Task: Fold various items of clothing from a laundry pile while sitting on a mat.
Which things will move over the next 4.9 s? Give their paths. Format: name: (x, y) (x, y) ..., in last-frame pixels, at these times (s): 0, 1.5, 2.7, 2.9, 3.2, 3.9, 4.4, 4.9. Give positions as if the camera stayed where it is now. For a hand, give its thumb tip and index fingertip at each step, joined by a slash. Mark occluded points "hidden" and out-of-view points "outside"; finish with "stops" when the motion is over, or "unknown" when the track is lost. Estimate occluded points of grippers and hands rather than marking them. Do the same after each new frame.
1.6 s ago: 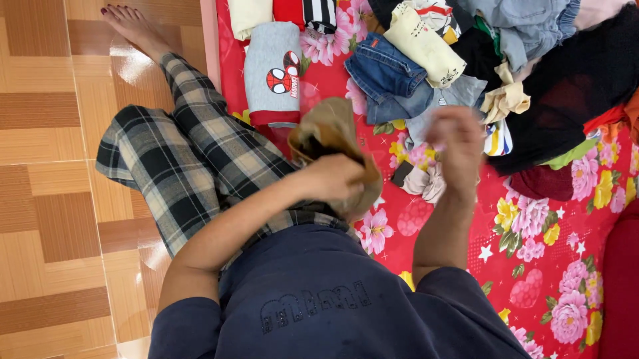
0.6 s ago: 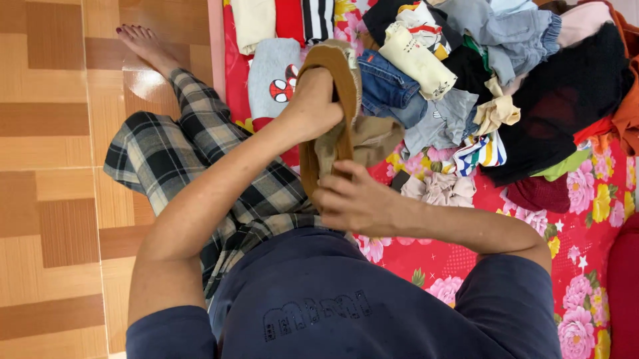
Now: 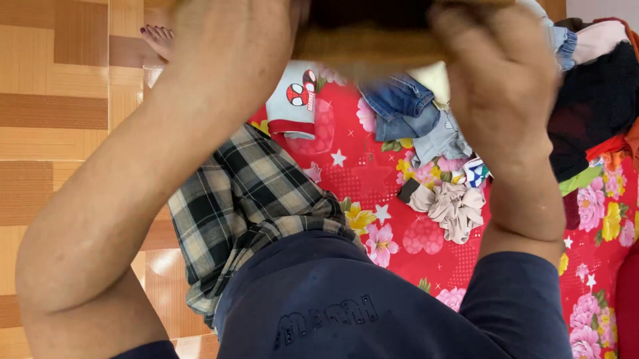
khaki shorts with brown waistband: (374, 40) (151, 62) (239, 144) (246, 148) (233, 150) (229, 144) (210, 122) (201, 128)
left hand: (273, 24)/(271, 18) (23, 79)/outside (143, 64)/(116, 30) (190, 142)/(148, 117) (154, 168)/(158, 169) (100, 202)/(103, 205) (37, 181)/outside (239, 178)/(204, 149)
right hand: (471, 54)/(450, 25) (292, 7)/outside (303, 65)/(304, 34) (283, 140)/(282, 107) (307, 128)/(304, 121) (339, 128)/(338, 127) (369, 78)/(364, 45) (260, 159)/(257, 126)

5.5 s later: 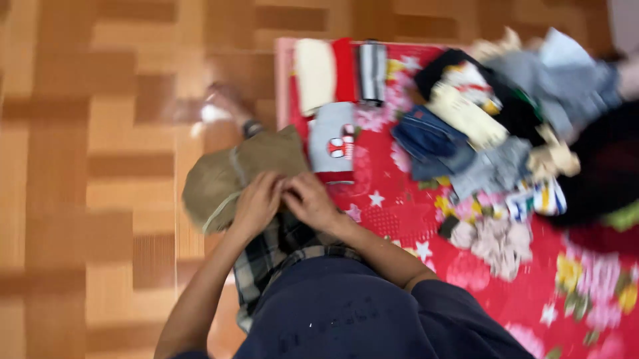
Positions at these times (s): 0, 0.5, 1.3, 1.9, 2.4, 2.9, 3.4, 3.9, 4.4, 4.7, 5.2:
khaki shorts with brown waistband: (245, 175) (254, 168) (316, 144) (350, 154) (368, 164) (361, 175) (357, 191) (401, 161) (385, 206) (370, 224) (401, 145)
left hand: (281, 185)/(281, 177) (282, 168)/(275, 154) (381, 159)/(387, 141) (370, 128)/(375, 115) (409, 221)/(422, 207) (384, 123)/(379, 120) (370, 158)/(385, 150) (333, 161)/(332, 162) (365, 192)/(375, 188) (357, 204)/(367, 200) (325, 116)/(340, 115)
right hand: (287, 194)/(289, 187) (281, 190)/(275, 174) (338, 148)/(338, 131) (356, 158)/(359, 145) (361, 152)/(361, 138) (375, 153)/(356, 139) (344, 185)/(334, 165) (455, 165)/(448, 163) (382, 186)/(377, 173) (375, 188)/(363, 175) (469, 186)/(472, 175)

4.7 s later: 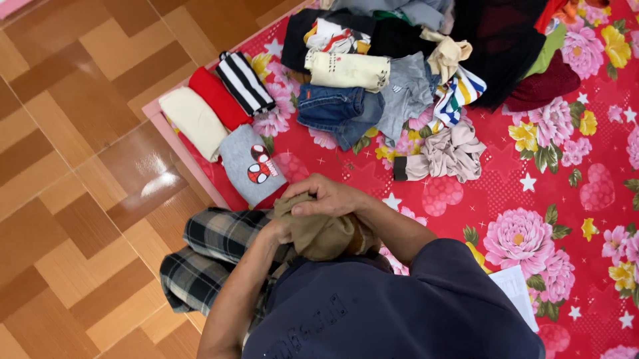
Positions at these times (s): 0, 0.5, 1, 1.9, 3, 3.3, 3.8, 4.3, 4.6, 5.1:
khaki shorts with brown waistband: (324, 229) (296, 156) (303, 183) (322, 176) (310, 165) (293, 179) (292, 183) (296, 167) (293, 184) (294, 183)
left hand: (313, 211)/(323, 199) (222, 170)/(239, 155) (276, 189)/(255, 176) (284, 176)/(288, 166) (340, 222)/(336, 191) (285, 184)/(279, 174) (276, 185)/(278, 169) (254, 174)/(250, 158) (290, 185)/(269, 170) (294, 192)/(274, 173)
right hand: (293, 212)/(279, 205) (366, 163)/(364, 150) (349, 171)/(352, 154) (350, 163)/(348, 158) (304, 195)/(296, 182) (313, 161)/(292, 163) (323, 152)/(296, 157) (347, 140)/(337, 136) (317, 177)/(302, 179) (312, 198)/(298, 182)

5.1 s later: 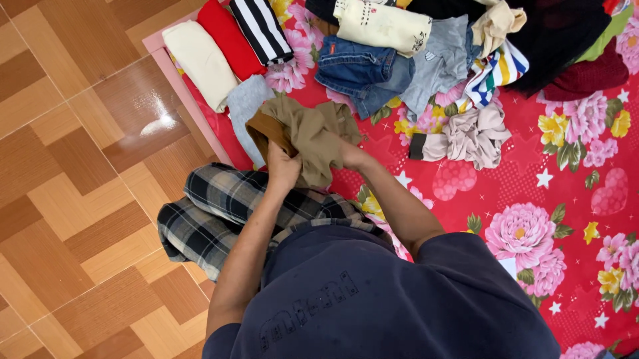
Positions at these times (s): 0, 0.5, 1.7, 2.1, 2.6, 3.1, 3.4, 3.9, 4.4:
khaki shorts with brown waistband: (305, 138) (300, 132) (354, 63) (315, 118) (311, 126) (325, 132) (327, 155) (365, 134) (408, 133)
left hand: (304, 148)/(286, 124) (280, 126)/(285, 124) (240, 78)/(243, 62) (288, 170)/(278, 169) (290, 132)/(275, 127) (279, 154)/(275, 135) (294, 168)/(292, 147) (332, 176)/(338, 154) (347, 162)/(347, 144)
right hand: (320, 157)/(308, 137) (346, 107)/(339, 103) (511, 16)/(495, 11) (400, 145)/(400, 146) (323, 95)/(323, 76) (396, 115)/(396, 113) (395, 114)/(391, 115) (419, 95)/(417, 86) (482, 32)/(488, 34)

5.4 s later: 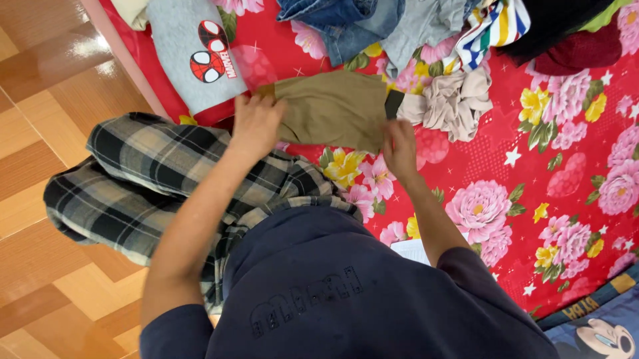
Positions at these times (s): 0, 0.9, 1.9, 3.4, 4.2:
khaki shorts with brown waistband: (329, 110) (340, 102) (355, 104) (347, 130) (301, 93)
left hand: (273, 125)/(280, 117) (291, 94)/(281, 81) (311, 128)/(309, 82) (329, 141)/(336, 125) (309, 79)/(275, 64)
right hand: (386, 133)/(383, 126) (301, 137)/(300, 113) (336, 122)/(333, 104) (338, 158)/(344, 145) (310, 97)/(302, 88)

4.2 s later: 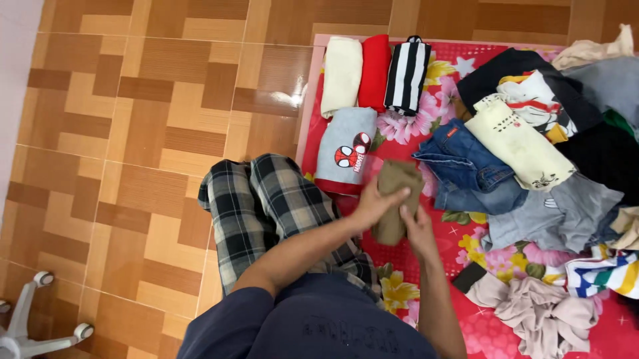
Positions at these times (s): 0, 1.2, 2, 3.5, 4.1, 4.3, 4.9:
khaki shorts with brown waistband: (396, 199) (400, 136) (406, 137) (392, 168) stops
cream garment with black print: (519, 144) (519, 144) (519, 144) (496, 125) (482, 224) (409, 231) (409, 267)
pale pink garment with dark cuff: (541, 312) (541, 312) (541, 312) (541, 312) (541, 312) (541, 312) outside
right hand: (403, 207)/(400, 197) (414, 136)/(416, 143) (421, 136)/(427, 143) (515, 147)/(550, 130) (485, 213)/(503, 198) (426, 226)/(434, 211) (552, 357)/outside

